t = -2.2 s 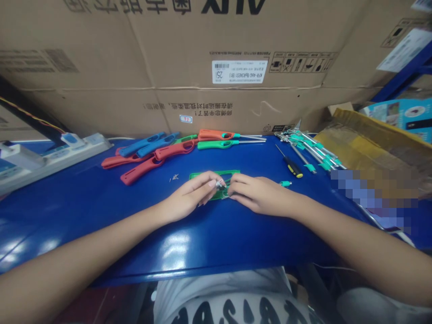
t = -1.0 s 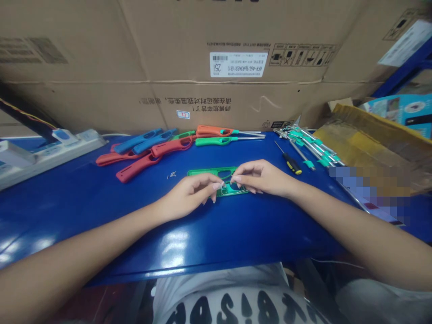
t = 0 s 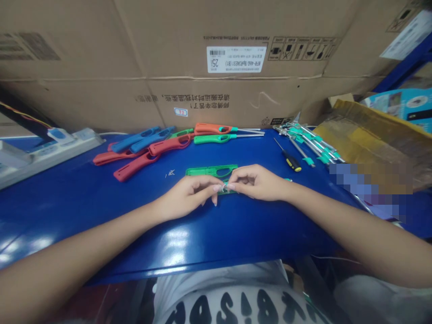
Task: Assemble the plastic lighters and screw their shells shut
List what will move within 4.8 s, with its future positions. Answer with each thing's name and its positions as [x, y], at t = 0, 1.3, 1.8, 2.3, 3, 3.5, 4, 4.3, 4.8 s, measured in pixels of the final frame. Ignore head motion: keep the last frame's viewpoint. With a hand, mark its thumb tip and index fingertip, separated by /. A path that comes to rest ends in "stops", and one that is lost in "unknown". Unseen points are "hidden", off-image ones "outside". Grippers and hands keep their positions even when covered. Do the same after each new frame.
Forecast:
right hand: [227, 188]/[231, 192] [227, 190]/[230, 193] [228, 188]/[231, 193] [227, 186]/[231, 189] [227, 188]/[231, 192] [228, 184]/[226, 188] [226, 184]/[229, 186] [226, 185]/[229, 188] [226, 181]/[229, 183]

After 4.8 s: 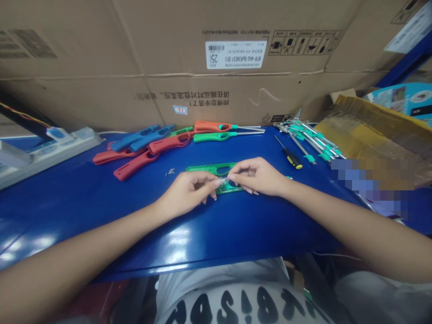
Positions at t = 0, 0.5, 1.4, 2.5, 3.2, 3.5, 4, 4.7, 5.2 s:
left hand: [224, 182]/[223, 188] [225, 183]/[225, 188] [225, 183]/[225, 185] [216, 187]/[219, 189] [213, 192]/[213, 188] [208, 195]/[212, 192] [208, 192]/[211, 191] [210, 194]/[211, 189] [215, 200]/[226, 193]
right hand: [226, 179]/[229, 181] [226, 181]/[229, 183] [227, 180]/[227, 182] [225, 174]/[229, 182] [228, 172]/[228, 179] [228, 175]/[227, 180] [231, 197]/[215, 190] [241, 185]/[236, 182] [242, 186]/[241, 189]

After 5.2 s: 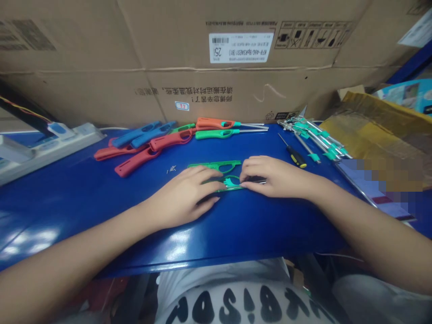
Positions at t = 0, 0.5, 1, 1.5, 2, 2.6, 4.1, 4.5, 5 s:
green lighter shell half: [215, 166] [215, 166] [214, 167] [225, 163] [227, 179] [226, 184] [225, 177] [221, 189] [223, 177]
left hand: [217, 198]/[228, 191] [215, 192]/[229, 190] [217, 193]/[232, 191] [209, 177]/[224, 163] [217, 193]/[221, 179] [216, 195]/[222, 186] [220, 190]/[219, 172] [221, 198]/[216, 191] [216, 188]/[213, 180]
right hand: [244, 185]/[244, 187] [249, 185]/[254, 185] [242, 169]/[231, 170] [243, 163]/[247, 162] [238, 188]/[230, 176] [236, 192]/[230, 180] [240, 173]/[238, 175] [234, 191]/[228, 187] [244, 178]/[243, 178]

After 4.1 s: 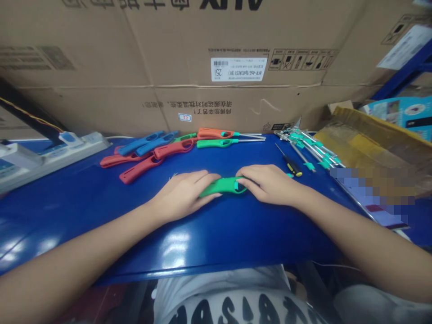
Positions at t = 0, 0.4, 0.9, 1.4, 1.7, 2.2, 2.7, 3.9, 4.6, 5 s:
green lighter body with metal nozzle: [225, 188] [221, 198] [222, 187] [223, 185] [223, 185] [224, 183] [213, 167] [219, 185] [224, 187] [225, 187]
green lighter shell half: [225, 184] [221, 196] [222, 185] [223, 183] [223, 183] [224, 181] [213, 166] [219, 183] [224, 186] [225, 186]
left hand: [220, 197]/[219, 180] [221, 205]/[216, 198] [216, 195]/[213, 188] [215, 193]/[212, 188] [216, 193]/[211, 189] [213, 191]/[210, 185] [202, 176]/[198, 170] [218, 193]/[204, 201] [217, 196]/[218, 181] [215, 194]/[216, 184]
right hand: [239, 181]/[237, 183] [233, 198]/[227, 194] [243, 186]/[242, 185] [241, 185]/[243, 184] [240, 185]/[239, 182] [238, 187]/[237, 179] [260, 161]/[257, 161] [244, 182]/[238, 181] [248, 183]/[252, 181] [247, 183]/[254, 184]

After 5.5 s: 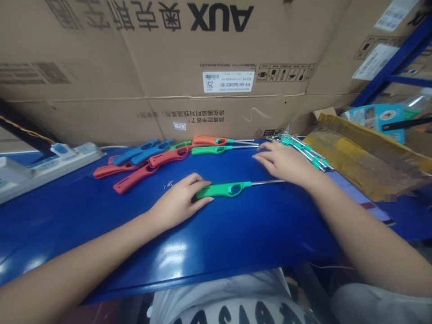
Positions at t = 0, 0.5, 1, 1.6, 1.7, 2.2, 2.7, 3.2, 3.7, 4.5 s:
green lighter body with metal nozzle: [223, 190] [231, 193] [234, 199] [233, 198] [236, 197] [237, 196] [237, 196] [237, 196] [238, 195] [235, 197]
green lighter shell half: [222, 189] [229, 192] [232, 198] [231, 198] [234, 196] [236, 195] [236, 195] [236, 195] [237, 194] [233, 196]
black and yellow screwdriver: [277, 159] [276, 153] [186, 175] [173, 170] [189, 161] [234, 164] [237, 166] [238, 167] [237, 172] [214, 182]
small metal screw: hidden hidden hidden [159, 175] [169, 172] [205, 182] [210, 189] [211, 193] [215, 200] hidden
left hand: [212, 198]/[214, 185] [212, 204]/[220, 188] [219, 210]/[229, 200] [219, 211]/[230, 199] [220, 210]/[231, 197] [215, 194]/[216, 185] [211, 191]/[211, 193] [214, 197]/[213, 197] [218, 204]/[217, 205] [221, 212]/[221, 214]
right hand: [257, 160]/[253, 160] [274, 154]/[273, 153] [199, 177]/[193, 177] [198, 167]/[194, 163] [208, 158]/[211, 153] [240, 153]/[251, 150] [242, 155]/[249, 150] [241, 155]/[250, 148] [239, 169]/[246, 149] [226, 186]/[221, 146]

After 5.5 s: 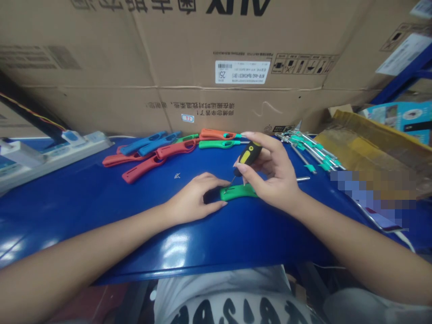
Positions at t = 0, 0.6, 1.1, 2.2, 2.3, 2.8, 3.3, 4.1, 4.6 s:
black and yellow screwdriver: [244, 163] [241, 165] [240, 167] [237, 166] [239, 167] [242, 168] [246, 168] [247, 171] [240, 168]
left hand: [226, 203]/[233, 186] [226, 203]/[234, 189] [228, 208]/[230, 195] [236, 209]/[244, 195] [236, 209]/[243, 195] [238, 209]/[246, 196] stops
right hand: [238, 170]/[242, 136] [236, 174]/[239, 141] [236, 177]/[234, 145] [241, 156]/[219, 144] [230, 171]/[224, 151] [250, 163]/[230, 138] [241, 172]/[233, 152] [238, 178]/[231, 155] [251, 158]/[228, 148]

